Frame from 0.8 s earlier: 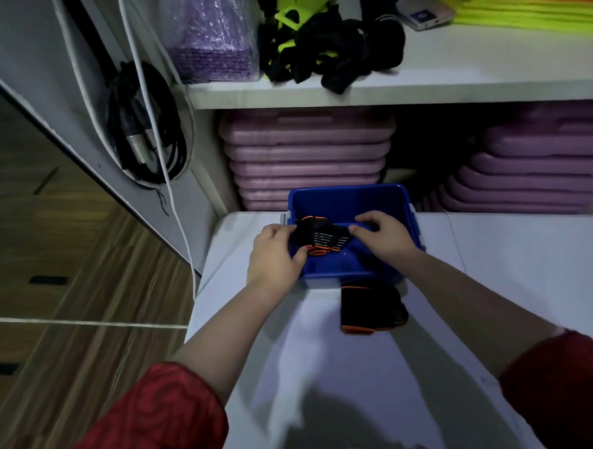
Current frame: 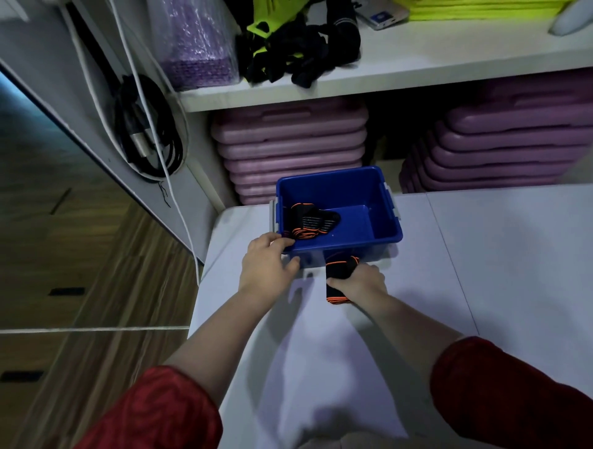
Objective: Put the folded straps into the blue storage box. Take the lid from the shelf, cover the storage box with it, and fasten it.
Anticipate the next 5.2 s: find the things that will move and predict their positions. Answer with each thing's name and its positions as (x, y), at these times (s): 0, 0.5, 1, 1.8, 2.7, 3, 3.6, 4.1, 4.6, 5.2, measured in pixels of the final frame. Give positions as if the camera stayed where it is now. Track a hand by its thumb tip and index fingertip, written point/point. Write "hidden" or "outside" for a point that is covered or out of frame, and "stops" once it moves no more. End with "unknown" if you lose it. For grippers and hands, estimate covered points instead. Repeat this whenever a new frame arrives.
black and orange folded strap: (344, 279) (337, 254) (318, 235) (308, 241) (324, 238) (324, 238) hidden hidden hidden hidden
blue storage box: (337, 216) (337, 213) (339, 215) (341, 216) (341, 218) (343, 236) stops
left hand: (295, 256)/(290, 237) (291, 243)/(290, 228) (281, 223)/(280, 213) (285, 225)/(281, 215) (300, 228)/(298, 213) (346, 192)/(338, 172) outside unknown
right hand: (327, 279)/(348, 273) (327, 256)/(335, 244) (306, 232)/(316, 230) (306, 244)/(319, 239) (339, 229)/(340, 221) (377, 191)/(373, 181) outside unknown

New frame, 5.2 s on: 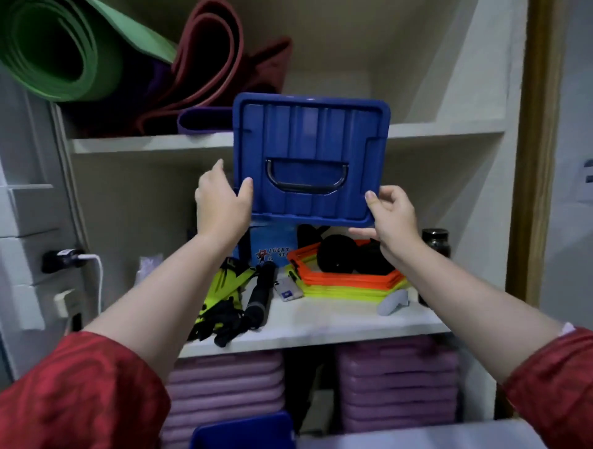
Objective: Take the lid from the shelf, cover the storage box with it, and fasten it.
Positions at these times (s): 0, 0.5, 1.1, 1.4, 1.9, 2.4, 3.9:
blue storage box: (245, 435) (245, 435) (245, 435) (245, 435) outside outside outside
blue lid with handle: (310, 159) (230, 392) outside outside outside outside outside
left hand: (247, 175)/(220, 160) (175, 425)/(173, 434) outside outside outside outside outside
right hand: (370, 192)/(371, 194) (288, 398)/(291, 400) outside outside outside outside outside

